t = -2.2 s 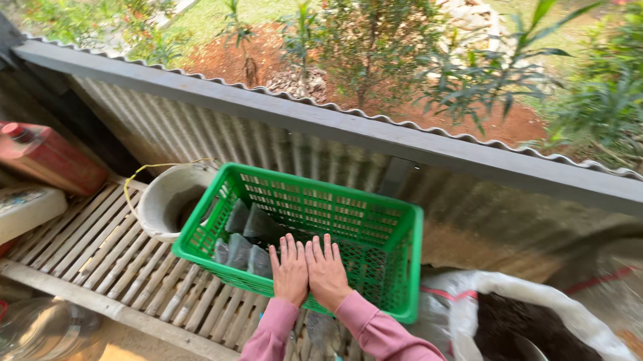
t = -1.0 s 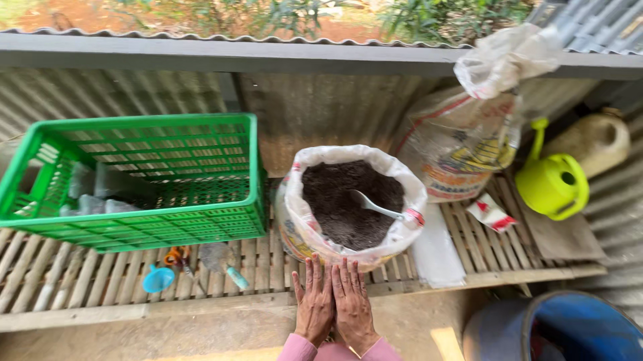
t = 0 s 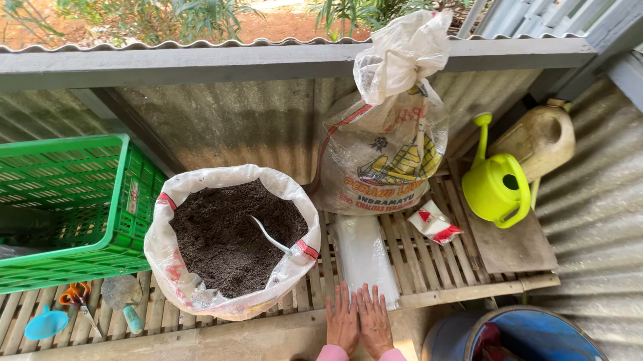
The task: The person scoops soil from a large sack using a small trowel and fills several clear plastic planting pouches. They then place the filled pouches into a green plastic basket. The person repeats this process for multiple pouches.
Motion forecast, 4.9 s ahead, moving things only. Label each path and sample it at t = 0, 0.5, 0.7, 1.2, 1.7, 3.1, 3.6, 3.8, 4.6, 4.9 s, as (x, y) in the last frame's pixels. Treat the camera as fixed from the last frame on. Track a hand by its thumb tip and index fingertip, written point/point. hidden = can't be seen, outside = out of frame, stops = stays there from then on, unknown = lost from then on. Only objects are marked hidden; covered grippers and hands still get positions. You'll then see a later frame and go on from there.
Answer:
pale blue plastic scoop: (265, 233) (265, 233) (265, 233) (265, 233) (265, 233) (265, 233) (287, 228) (287, 225) (270, 197) (268, 222)
clear plastic planting pouch: (365, 257) (365, 257) (367, 264) (355, 250) (363, 241) (251, 239) (260, 241) (252, 234) (247, 235) (249, 248)
left hand: (356, 310)/(355, 285) (349, 337)/(348, 328) (350, 333)/(350, 324) (382, 278)/(368, 244) (368, 248)/(370, 231) (260, 254)/(263, 250) (269, 249)/(276, 239) (241, 241)/(249, 224) (230, 246)/(232, 230) (250, 260)/(267, 245)
right hand: (354, 302)/(351, 267) (358, 291)/(354, 285) (367, 276)/(365, 273) (378, 260)/(378, 251) (384, 249)/(392, 222) (276, 248)/(271, 244) (298, 227)/(303, 219) (298, 237)/(304, 234) (290, 199)/(276, 188) (276, 224)/(266, 213)

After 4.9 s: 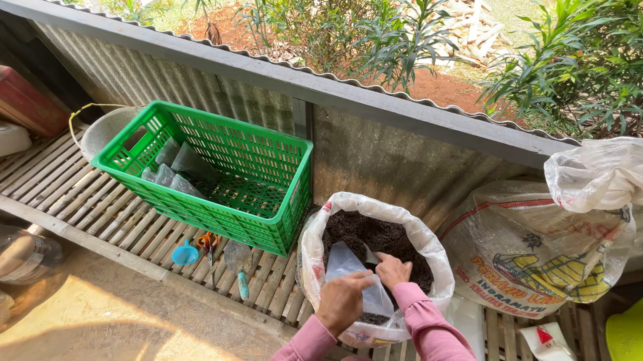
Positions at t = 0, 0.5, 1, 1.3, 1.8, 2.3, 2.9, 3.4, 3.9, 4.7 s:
pale blue plastic scoop: (373, 258) (387, 243) (422, 272) (417, 277) (401, 273) (377, 257) (420, 246) (394, 241) (403, 255) (417, 278)
clear plastic planting pouch: (354, 275) (351, 272) (344, 251) (344, 251) (348, 255) (350, 252) (360, 252) (360, 250) (357, 260) (350, 260)
left hand: (354, 287)/(374, 281) (370, 290)/(386, 290) (385, 260)/(391, 245) (378, 269)/(393, 250) (384, 282)/(397, 253) (379, 265)/(372, 234) (372, 248)/(370, 241) (363, 262)/(370, 253) (357, 268)/(364, 262) (371, 269)/(380, 255)
right hand: (379, 263)/(371, 248) (396, 247)/(389, 236) (441, 285)/(429, 271) (436, 288)/(423, 278) (410, 277)/(406, 270) (396, 263)/(394, 267) (442, 258)/(440, 253) (407, 249)/(402, 236) (390, 266)/(385, 256) (437, 287)/(427, 280)

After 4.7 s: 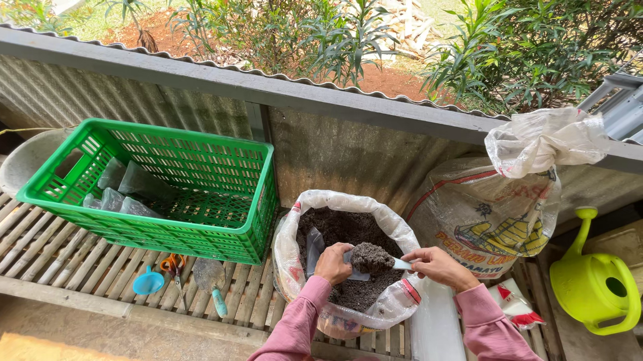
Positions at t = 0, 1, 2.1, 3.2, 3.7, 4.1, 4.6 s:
pale blue plastic scoop: (392, 262) (349, 255) (372, 233) (367, 229) (386, 259) (367, 260) (352, 232)
clear plastic planting pouch: (327, 256) (326, 249) (335, 253) (334, 256) (322, 254) (330, 257) (349, 228)
left hand: (348, 262)/(354, 246) (354, 261)/(351, 230) (348, 266)/(347, 240) (353, 269)/(352, 245) (359, 269)/(361, 242) (362, 270)/(363, 239) (351, 238)/(350, 208)
right hand: (410, 267)/(401, 262) (356, 259)/(356, 262) (389, 236)/(382, 229) (386, 239)/(379, 232) (412, 261)/(404, 258) (374, 262)/(370, 261) (359, 237)/(363, 241)

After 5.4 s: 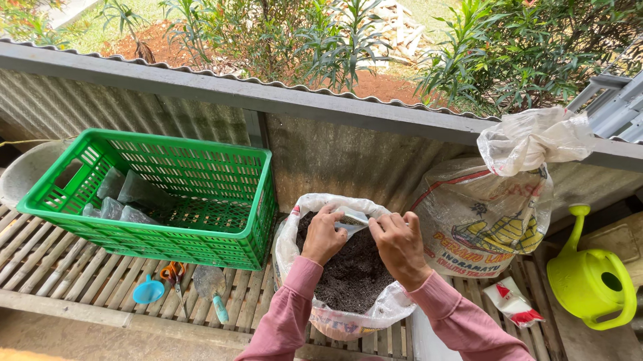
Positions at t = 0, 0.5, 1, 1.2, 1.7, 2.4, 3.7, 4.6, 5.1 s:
pale blue plastic scoop: (356, 219) (390, 245) (360, 274) (356, 279) (390, 258) (373, 231) (368, 239) (381, 260) (404, 218)
clear plastic planting pouch: (347, 222) (344, 230) (341, 230) (345, 230) (354, 232) (360, 240) (346, 229) (351, 226) (360, 234)
left hand: (342, 231)/(341, 210) (333, 223)/(331, 217) (328, 227)/(333, 212) (335, 232)/(337, 211) (350, 233)/(350, 210) (367, 238)/(364, 209) (343, 220)/(344, 195) (347, 231)/(345, 206) (362, 234)/(362, 207)
right hand: (376, 226)/(372, 219) (411, 243)/(412, 243) (366, 271)/(362, 270) (368, 275)/(364, 273) (415, 254)/(408, 250) (383, 230)/(381, 227) (386, 246)/(380, 244) (406, 256)/(394, 254) (433, 216)/(421, 214)

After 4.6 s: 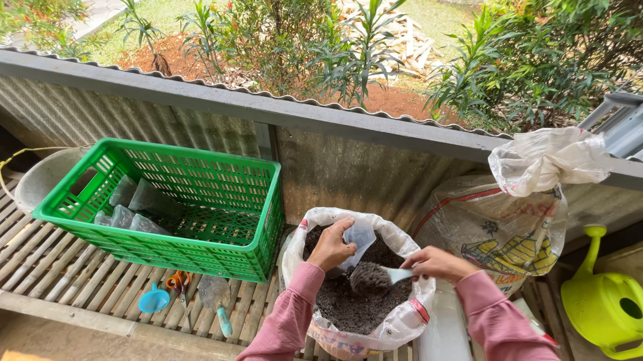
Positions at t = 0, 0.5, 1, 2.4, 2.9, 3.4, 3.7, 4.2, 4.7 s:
pale blue plastic scoop: (388, 276) (413, 233) (398, 239) (383, 265) (347, 298) (366, 286) (404, 241) (387, 229) (358, 229)
clear plastic planting pouch: (358, 241) (367, 249) (371, 255) (340, 237) (342, 242) (345, 242) (353, 240) (357, 251) (351, 248)
left hand: (354, 245)/(353, 220) (369, 250)/(369, 221) (374, 253)/(372, 223) (348, 223)/(350, 197) (343, 230)/(342, 206) (345, 235)/(347, 211) (356, 236)/(357, 211) (367, 242)/(368, 215) (360, 240)/(361, 211)
right hand: (414, 273)/(401, 271) (442, 233)/(429, 231) (419, 237)/(411, 233) (404, 266)/(402, 265) (361, 299)/(350, 294) (390, 285)/(375, 279) (432, 245)/(417, 238) (409, 228)/(396, 222) (372, 231)/(374, 235)

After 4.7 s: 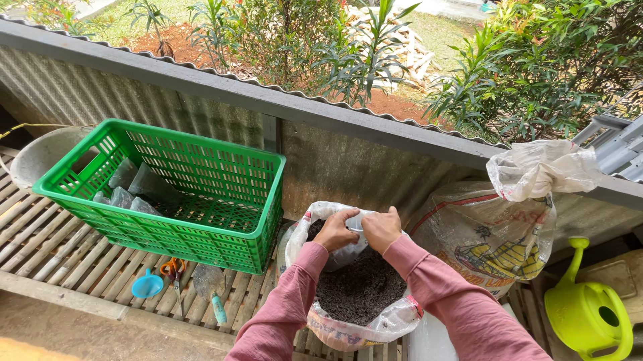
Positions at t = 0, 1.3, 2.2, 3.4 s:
pale blue plastic scoop: (356, 227) (362, 299) (398, 240) (374, 216)
left hand: (358, 237)/(359, 209) (344, 229)/(349, 207) (349, 235)/(353, 210) (341, 226)/(343, 203)
right hand: (369, 230)/(371, 233) (380, 294)/(375, 295) (427, 242)/(417, 238) (396, 219)/(399, 223)

